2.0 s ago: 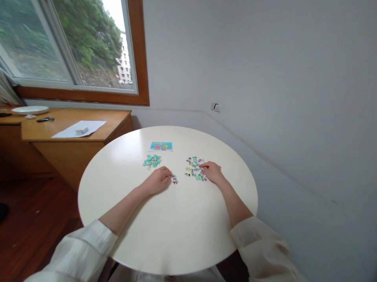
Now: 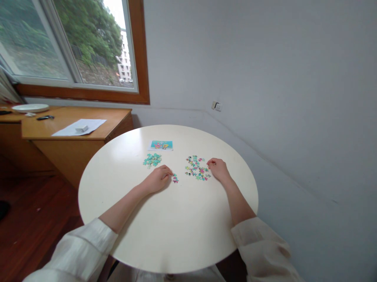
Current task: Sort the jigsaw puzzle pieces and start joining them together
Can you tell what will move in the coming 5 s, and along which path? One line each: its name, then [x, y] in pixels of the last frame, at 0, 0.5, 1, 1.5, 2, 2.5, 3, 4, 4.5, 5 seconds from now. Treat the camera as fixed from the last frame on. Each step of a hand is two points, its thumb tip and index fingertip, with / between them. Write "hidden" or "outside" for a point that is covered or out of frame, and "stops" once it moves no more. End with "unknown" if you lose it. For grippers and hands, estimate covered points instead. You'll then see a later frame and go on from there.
left hand: [167, 176]/[173, 177] [167, 175]/[173, 177] [167, 175]/[173, 177] [167, 175]/[173, 177] [167, 175]/[173, 177] [167, 175]/[173, 177] [167, 175]/[173, 177] [168, 175]/[174, 177] [169, 178]/[176, 177] [172, 186]/[180, 184]
right hand: [211, 164]/[206, 165] [201, 171]/[201, 170] [201, 171]/[201, 169] [201, 171]/[201, 170] [201, 168]/[201, 170] [200, 169]/[201, 170] [199, 171]/[201, 170] [196, 166]/[193, 165] [193, 168]/[191, 166] [193, 170]/[191, 168]

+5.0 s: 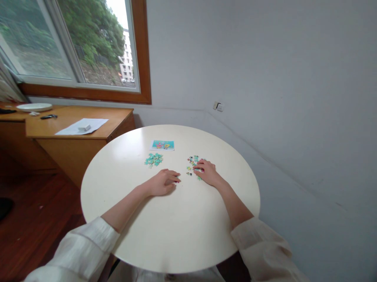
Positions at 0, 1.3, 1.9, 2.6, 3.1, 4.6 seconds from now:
teal and pink puzzle piece: [189, 159] [189, 159] [190, 160] [185, 164] [183, 165] [181, 175]
left hand: [173, 186]/[181, 184] [168, 174]/[175, 173] stops
right hand: [194, 170]/[192, 169] [194, 166]/[189, 164] [192, 164]/[189, 163] [190, 164]/[187, 166] [187, 167]/[184, 170] [186, 171]/[181, 172]

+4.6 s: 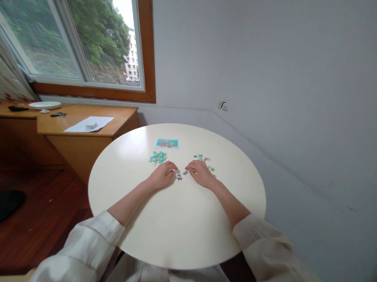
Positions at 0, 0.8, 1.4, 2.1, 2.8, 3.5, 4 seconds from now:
left hand: [171, 172]/[178, 171] [171, 172]/[178, 172] [171, 172]/[178, 172] [173, 177]/[181, 180] stops
right hand: [189, 169]/[185, 171] [187, 176]/[185, 171] [186, 177]/[186, 173] [185, 176]/[187, 173] [186, 175]/[184, 172] [183, 176]/[184, 176] [182, 176]/[183, 176]

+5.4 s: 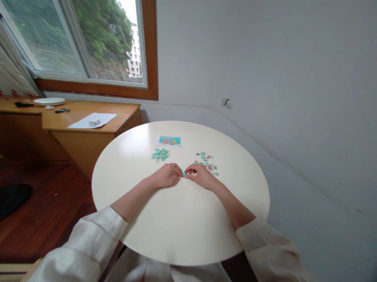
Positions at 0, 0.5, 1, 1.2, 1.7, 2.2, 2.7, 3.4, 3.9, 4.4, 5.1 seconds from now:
left hand: [176, 176]/[184, 179] [175, 176]/[185, 176] [176, 179]/[185, 180] [176, 180]/[185, 182] [178, 184]/[187, 182] [168, 162]/[173, 164] [171, 171]/[178, 173] [174, 175]/[181, 177] [174, 176]/[182, 178] [174, 175]/[181, 177] [172, 172]/[178, 174]
right hand: [185, 176]/[184, 175] [194, 166]/[190, 167] [195, 167]/[192, 168] [195, 167]/[192, 168] [194, 167]/[191, 168] [197, 166]/[195, 167] [201, 164]/[197, 165] [206, 165]/[200, 161] [202, 165]/[196, 163] [199, 168]/[200, 166] [201, 168]/[197, 168]

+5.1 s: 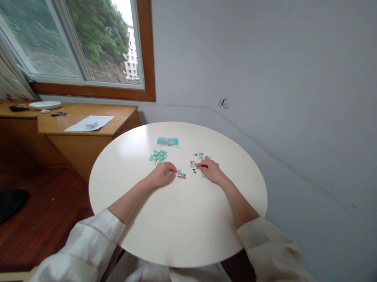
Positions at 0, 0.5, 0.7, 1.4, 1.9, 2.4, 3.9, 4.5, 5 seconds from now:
teal patterned puzzle piece: hidden hidden hidden hidden hidden hidden [205, 165] [201, 161] [185, 168]
right hand: [200, 167]/[196, 167] [213, 161]/[206, 161] [212, 162]/[207, 162] [205, 165]/[205, 164] [208, 166]/[205, 164] [207, 165]/[202, 162] [204, 165]/[206, 164] [200, 162]/[199, 161] [187, 167]/[184, 167]

